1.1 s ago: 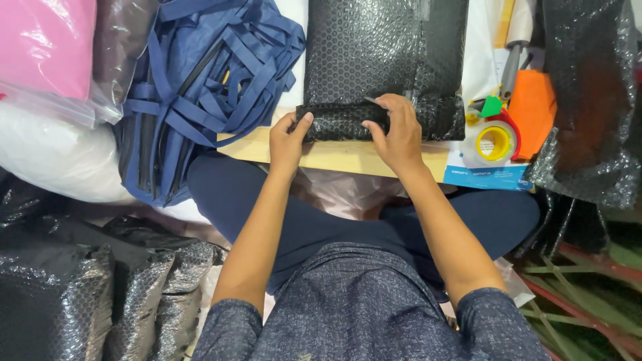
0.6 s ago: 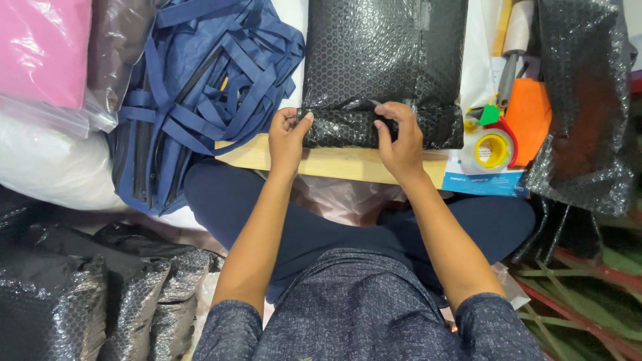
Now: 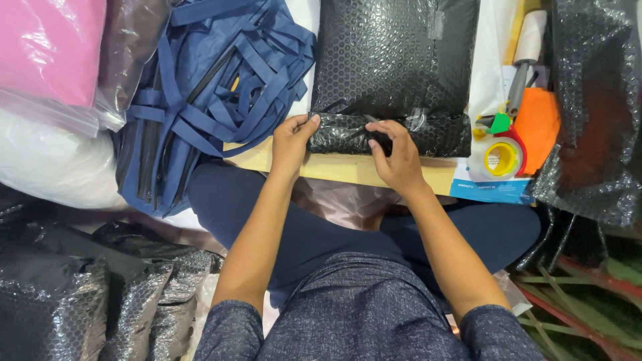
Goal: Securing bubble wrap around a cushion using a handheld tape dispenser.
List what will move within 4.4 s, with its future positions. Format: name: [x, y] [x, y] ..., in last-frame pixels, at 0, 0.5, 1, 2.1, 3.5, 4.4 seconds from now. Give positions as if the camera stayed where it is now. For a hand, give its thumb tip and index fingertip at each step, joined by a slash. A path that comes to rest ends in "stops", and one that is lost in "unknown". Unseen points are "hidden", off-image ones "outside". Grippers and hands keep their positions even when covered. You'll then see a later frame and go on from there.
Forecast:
short strip of clear tape: [372, 118] [385, 107] [379, 106] [318, 111] stops
right hand: [372, 140]/[379, 125] [381, 128]/[396, 112] [378, 127]/[392, 111] [324, 109]/[319, 107] [326, 114]/[325, 92] [324, 138]/[319, 115]

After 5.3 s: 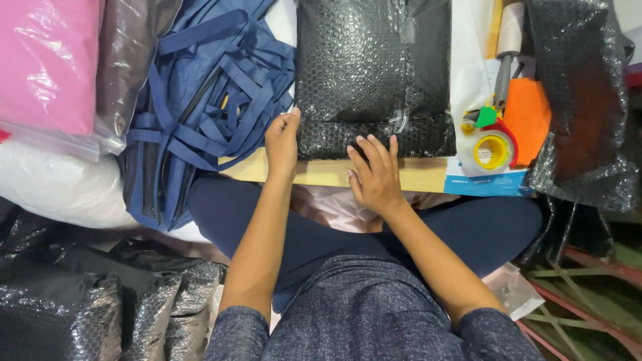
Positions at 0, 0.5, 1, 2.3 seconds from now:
red, yellow and green tape dispenser: [490, 144] [490, 144] [490, 144] [379, 185]
left hand: [297, 111]/[300, 121] [332, 148]/[327, 124] [339, 160]/[338, 133] [381, 191]/[373, 153]
right hand: [350, 168]/[349, 146] [348, 163]/[351, 136] [413, 164]/[418, 146] [399, 200]/[405, 172]

